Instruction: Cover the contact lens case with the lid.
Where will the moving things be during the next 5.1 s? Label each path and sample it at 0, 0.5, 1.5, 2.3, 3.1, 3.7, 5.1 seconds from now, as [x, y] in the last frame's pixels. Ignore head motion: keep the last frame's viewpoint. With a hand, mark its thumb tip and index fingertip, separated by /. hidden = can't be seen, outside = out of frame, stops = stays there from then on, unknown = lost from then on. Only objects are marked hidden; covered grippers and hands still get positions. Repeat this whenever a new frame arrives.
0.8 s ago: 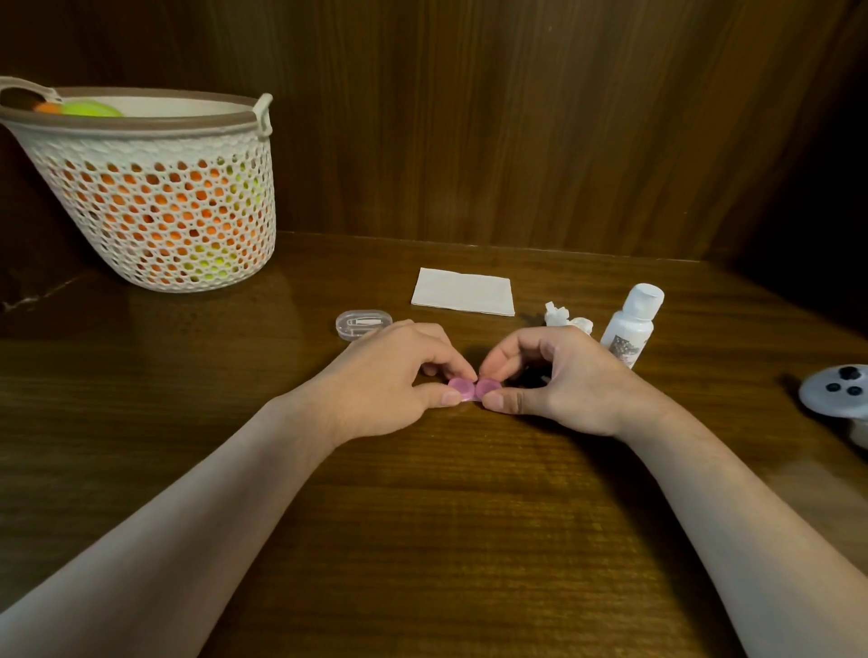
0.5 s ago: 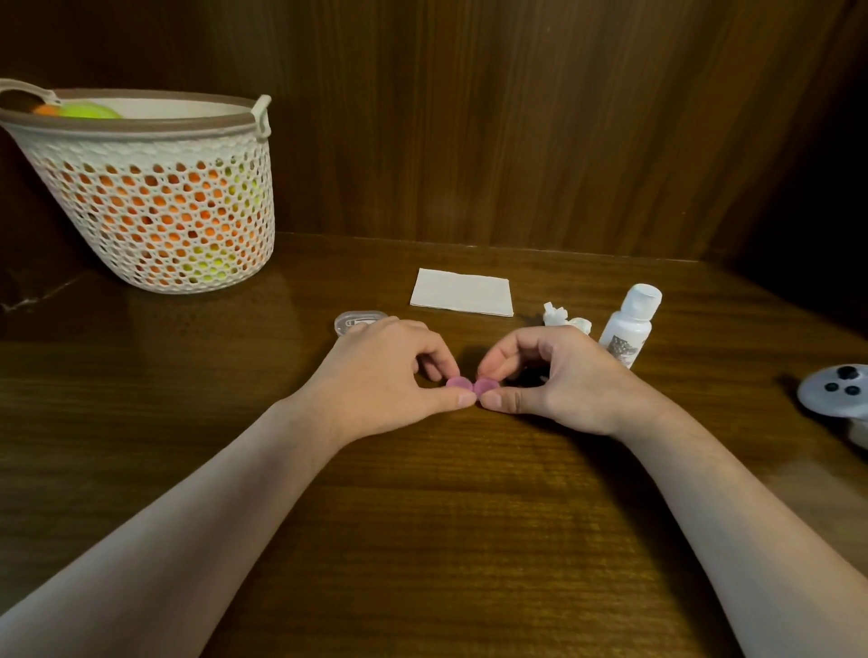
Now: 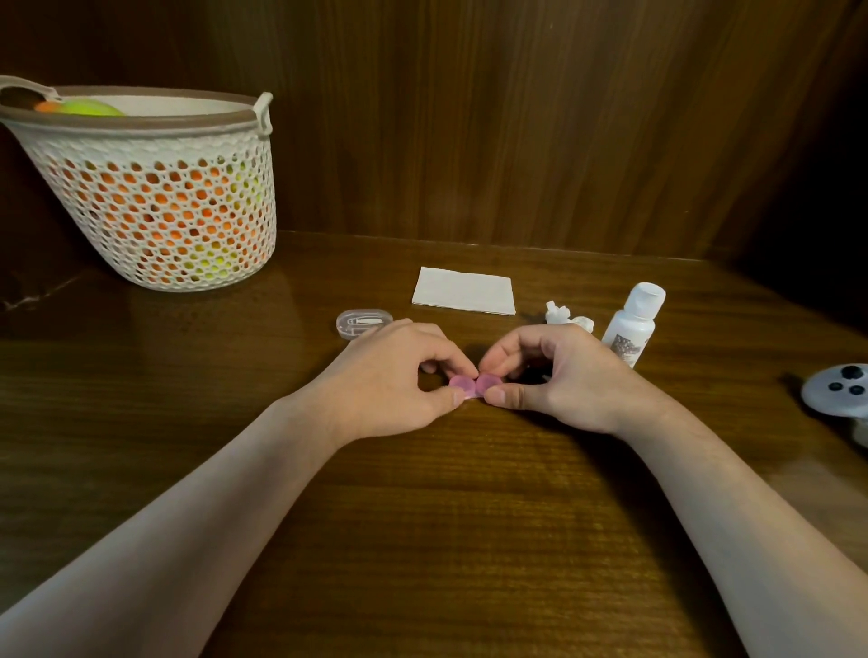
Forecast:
pink contact lens case: [475, 385] [474, 384] [472, 382] [442, 393] [442, 393] [442, 393] [449, 365]
clear plastic box with mirrored hinged lid: [364, 322] [364, 322] [364, 322] [429, 325] [438, 327] [450, 323] [422, 322]
left hand: [470, 392]/[480, 373] [474, 382]/[468, 370] [469, 383]/[470, 368] [429, 342]/[438, 295] [441, 339]/[445, 299] [452, 344]/[452, 301] [422, 352]/[412, 300]
right hand: [485, 394]/[483, 369] [481, 394]/[482, 371] [483, 391]/[479, 363] [470, 348]/[466, 307] [462, 344]/[441, 322] [490, 326]/[464, 314] [456, 371]/[451, 353]

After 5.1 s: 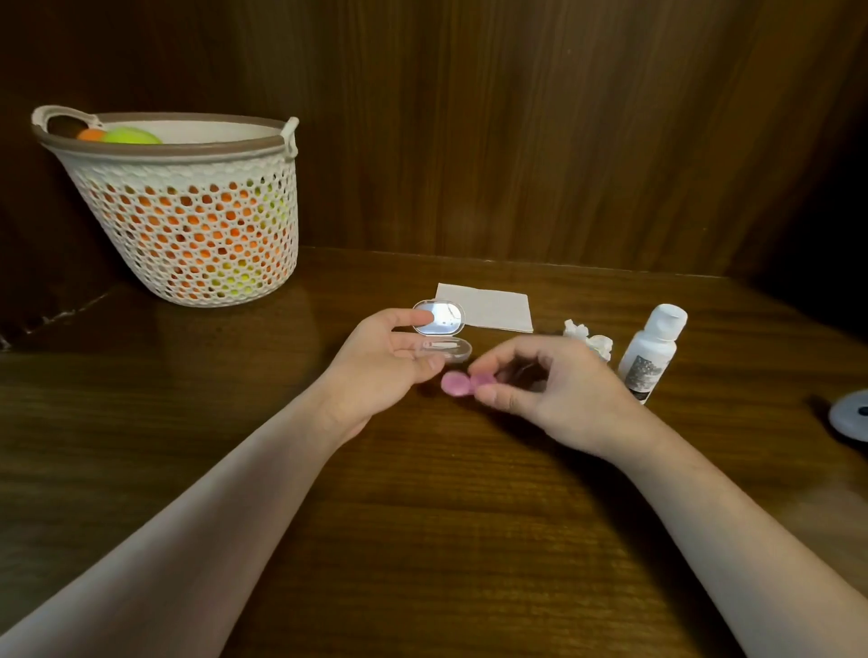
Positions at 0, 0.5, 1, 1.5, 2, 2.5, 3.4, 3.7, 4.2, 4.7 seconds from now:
pink contact lens case: [469, 384] [480, 357] [473, 359] [475, 354] [479, 346] [482, 347] [481, 346] [484, 350] [469, 352] [471, 372]
clear plastic box with mirrored hinged lid: [442, 341] [473, 349] [477, 347] [479, 343] [480, 341] [482, 345] [484, 344] [487, 347] [473, 351] [473, 371]
left hand: [441, 370]/[431, 318] [466, 384]/[465, 328] [472, 380]/[470, 325] [469, 378]/[463, 315] [473, 360]/[472, 326] [471, 361]/[473, 336] [472, 358]/[468, 336] [472, 363]/[470, 346] [469, 369]/[470, 333] [463, 384]/[473, 346]
right hand: [475, 390]/[471, 372] [487, 357]/[484, 351] [482, 357]/[477, 350] [489, 342]/[509, 288] [486, 365]/[494, 325] [489, 361]/[491, 335] [493, 352]/[485, 324] [490, 355]/[482, 334] [485, 356]/[480, 341] [480, 384]/[476, 356]

